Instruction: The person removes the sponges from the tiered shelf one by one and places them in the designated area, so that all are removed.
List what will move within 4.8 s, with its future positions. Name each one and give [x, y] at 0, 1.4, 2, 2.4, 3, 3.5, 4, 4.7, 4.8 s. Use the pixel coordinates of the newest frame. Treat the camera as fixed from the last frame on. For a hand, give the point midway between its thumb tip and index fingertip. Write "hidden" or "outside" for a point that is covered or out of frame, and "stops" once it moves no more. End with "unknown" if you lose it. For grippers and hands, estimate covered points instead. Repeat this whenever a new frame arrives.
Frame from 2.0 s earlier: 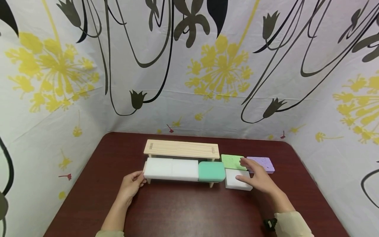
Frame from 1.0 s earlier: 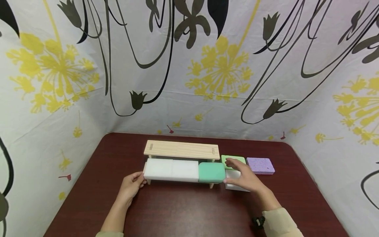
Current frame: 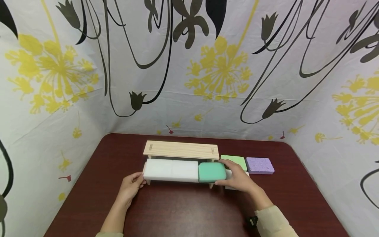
teal sponge: [212, 172] [244, 175] [260, 176] [268, 179] stops
right hand: [220, 172] [252, 175] [268, 177] [275, 179] [275, 182] [274, 171] [259, 167] [243, 167] [240, 167]

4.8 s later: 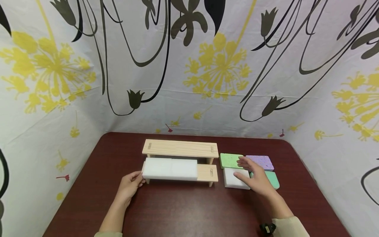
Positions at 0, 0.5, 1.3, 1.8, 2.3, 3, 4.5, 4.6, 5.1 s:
white sponge: [184, 169] [184, 169] [184, 169] [184, 169] [184, 169] [185, 168] [204, 173] [205, 174] [216, 179]
right hand: [240, 165] [228, 166] [214, 168] [207, 169] [201, 170] [196, 168] [216, 174] [218, 174] [228, 180]

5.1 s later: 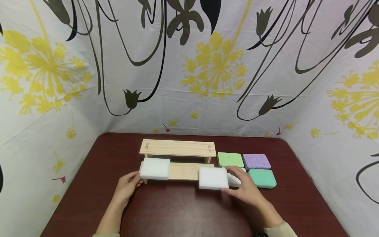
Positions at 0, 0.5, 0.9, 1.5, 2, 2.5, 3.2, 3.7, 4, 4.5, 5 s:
white sponge: [213, 178] [223, 183] [232, 187] [239, 194] [237, 197] stops
right hand: [226, 178] [235, 185] [244, 188] [251, 194] [252, 192] [247, 180] [226, 172] [214, 168] [207, 168] [197, 166] [186, 165]

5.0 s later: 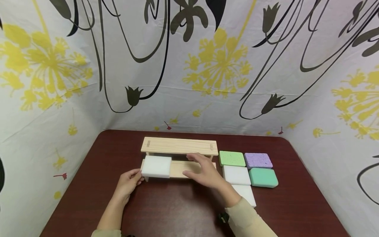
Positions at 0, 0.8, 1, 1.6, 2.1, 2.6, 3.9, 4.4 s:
white sponge: [157, 167] [157, 167] [157, 167] [157, 166] [164, 167] [179, 167] [219, 176] [233, 180]
right hand: [188, 164] [175, 165] [172, 164] [171, 165] [177, 166] [193, 167] [231, 176] [246, 180]

